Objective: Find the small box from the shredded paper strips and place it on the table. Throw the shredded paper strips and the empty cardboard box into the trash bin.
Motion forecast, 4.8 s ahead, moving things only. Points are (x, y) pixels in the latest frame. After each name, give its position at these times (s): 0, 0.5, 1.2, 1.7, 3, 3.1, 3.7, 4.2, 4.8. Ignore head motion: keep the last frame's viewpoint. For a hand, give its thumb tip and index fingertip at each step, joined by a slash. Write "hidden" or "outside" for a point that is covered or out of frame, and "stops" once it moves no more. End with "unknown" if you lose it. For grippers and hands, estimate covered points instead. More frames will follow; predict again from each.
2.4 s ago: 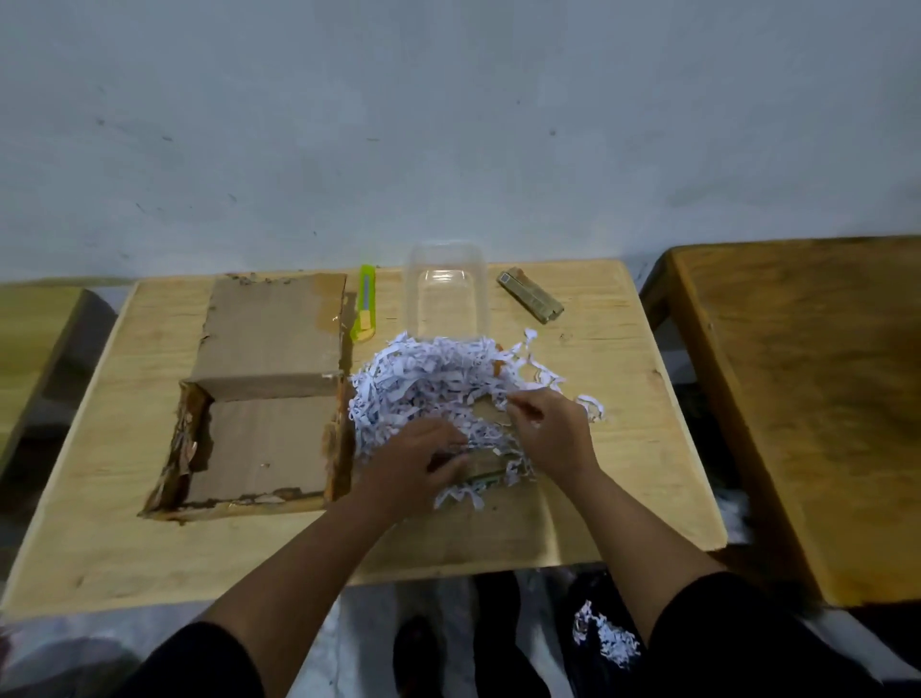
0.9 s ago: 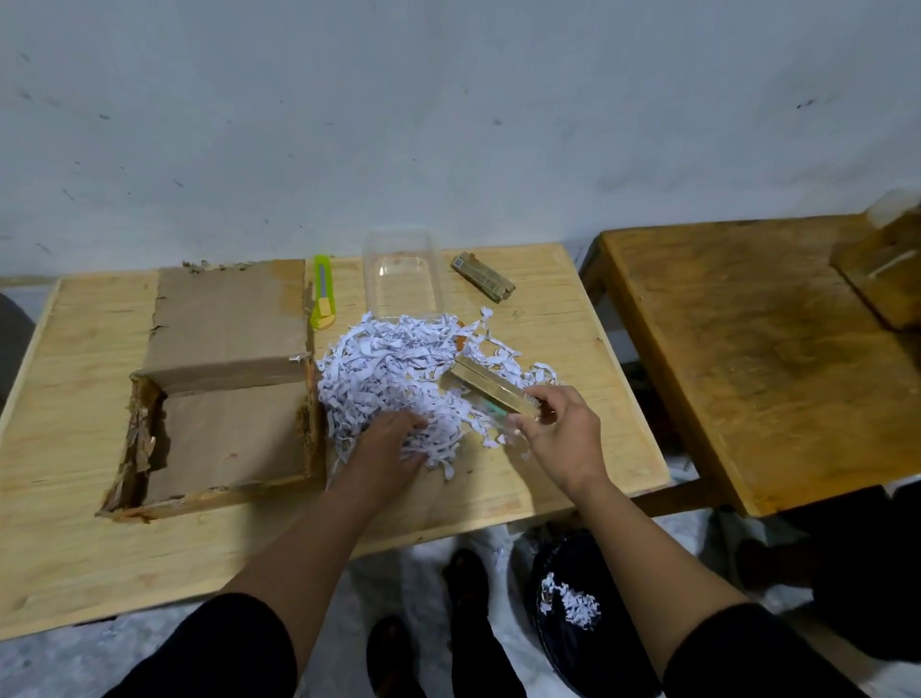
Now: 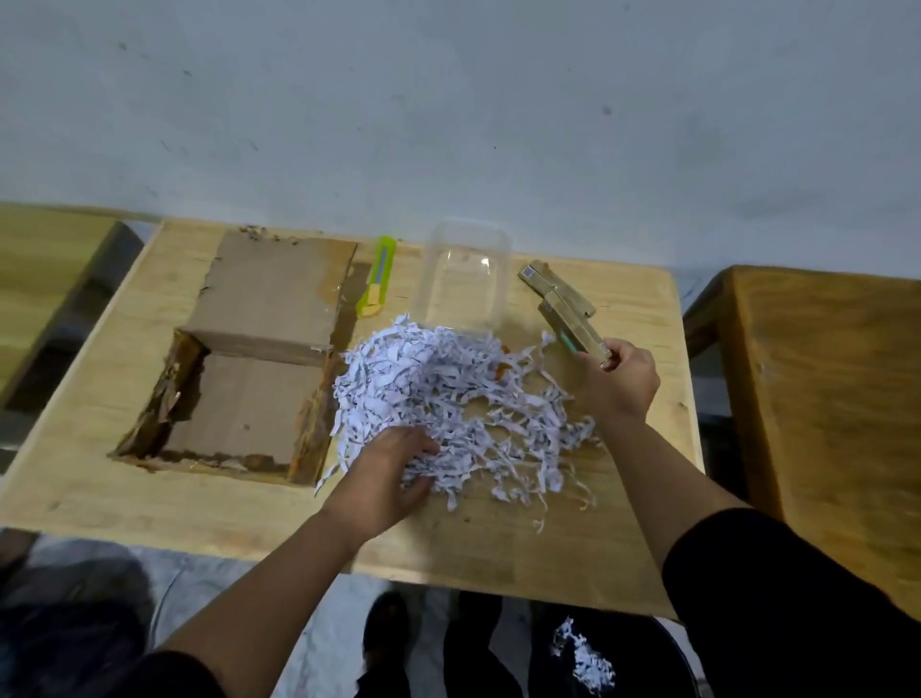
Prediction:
shredded white paper strips: (439, 400) (439, 400) (458, 405) (465, 416) (668, 673) (658, 668) (585, 660) stops
left hand: (429, 473)/(435, 448) (446, 472)/(442, 425) (443, 460)/(437, 365) (446, 462)/(454, 411) outside outside outside (553, 618)/(544, 554) (391, 509)/(380, 471)
right hand: (583, 349)/(598, 343) (588, 361)/(615, 347) (472, 437)/(498, 370) (461, 460)/(482, 412) outside outside outside (648, 658)/(681, 594) (434, 507)/(451, 445)

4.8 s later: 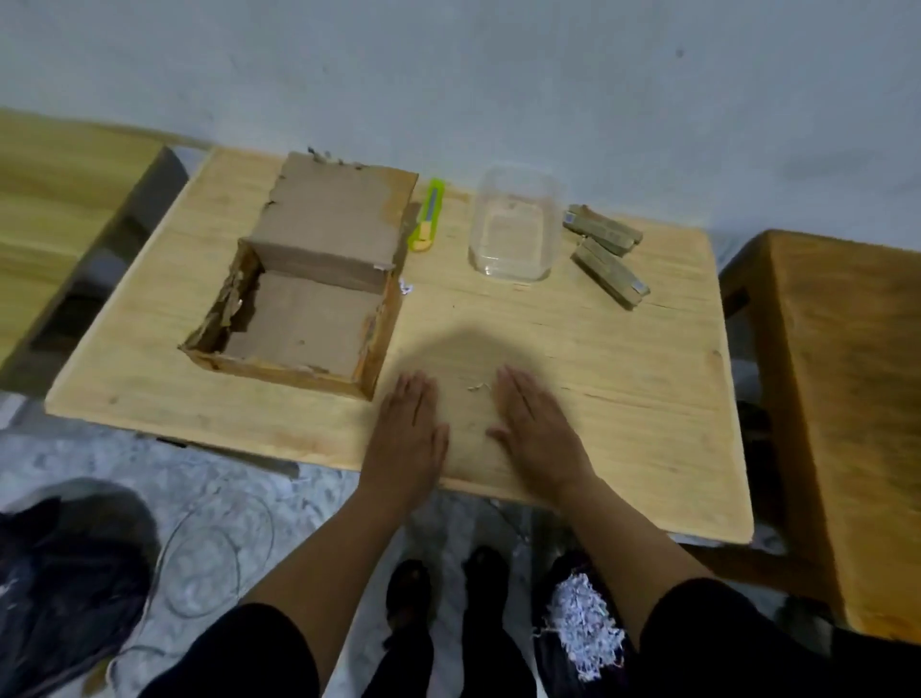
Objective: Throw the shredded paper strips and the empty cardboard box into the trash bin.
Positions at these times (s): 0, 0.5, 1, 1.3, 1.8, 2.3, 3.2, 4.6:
small paper scrap: (406, 288) (406, 288) (455, 326) (486, 351) (489, 353) (480, 375) (684, 615) hidden
left hand: (443, 425)/(428, 394) (441, 396)/(425, 362) (441, 398)/(423, 361) (444, 397)/(424, 360) (445, 397)/(426, 360) (441, 408)/(435, 371) (587, 509)/(590, 473) (270, 329)/(242, 267)
right hand: (486, 424)/(501, 372) (413, 321)/(412, 283) (457, 333)/(439, 320) (508, 352)/(499, 330) (490, 370)/(483, 326) (482, 376)/(480, 371) (689, 630)/(692, 612) (370, 367)/(421, 314)

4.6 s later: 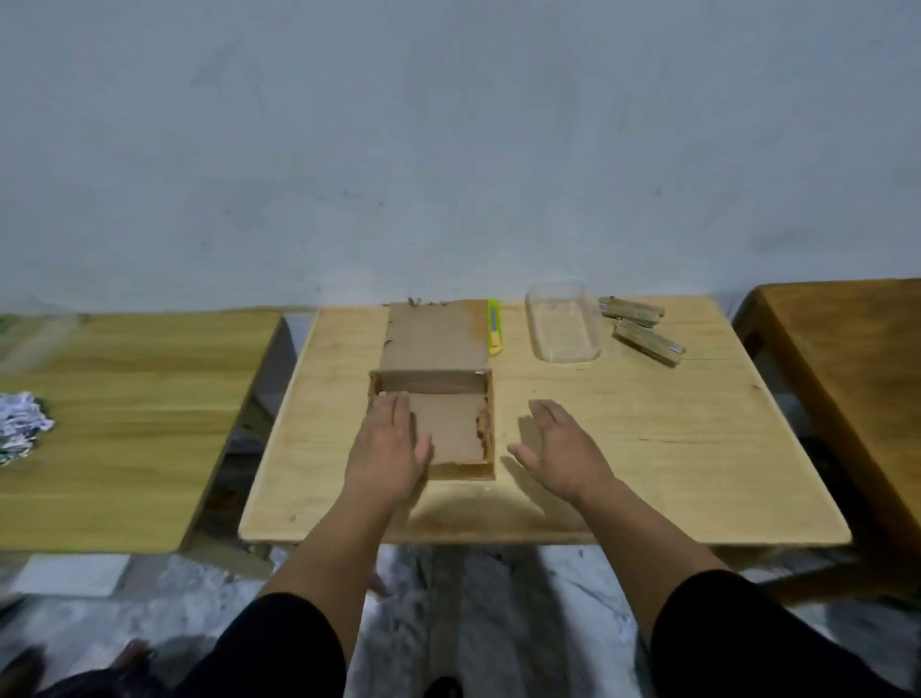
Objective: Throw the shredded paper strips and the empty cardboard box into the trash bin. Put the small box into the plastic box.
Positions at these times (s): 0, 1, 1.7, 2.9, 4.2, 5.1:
small tan box: (649, 341) (649, 341) (649, 341) (649, 341) (649, 341) (628, 325)
open cardboard box: (435, 394) (555, 336) outside outside hidden hidden
left hand: (429, 425)/(400, 385) (511, 405)/(480, 334) outside outside (597, 337)/(536, 325) (581, 341)/(538, 308)
right hand: (509, 439)/(532, 394) (553, 436)/(619, 383) outside outside (655, 360)/(689, 318) (630, 338)/(644, 307)

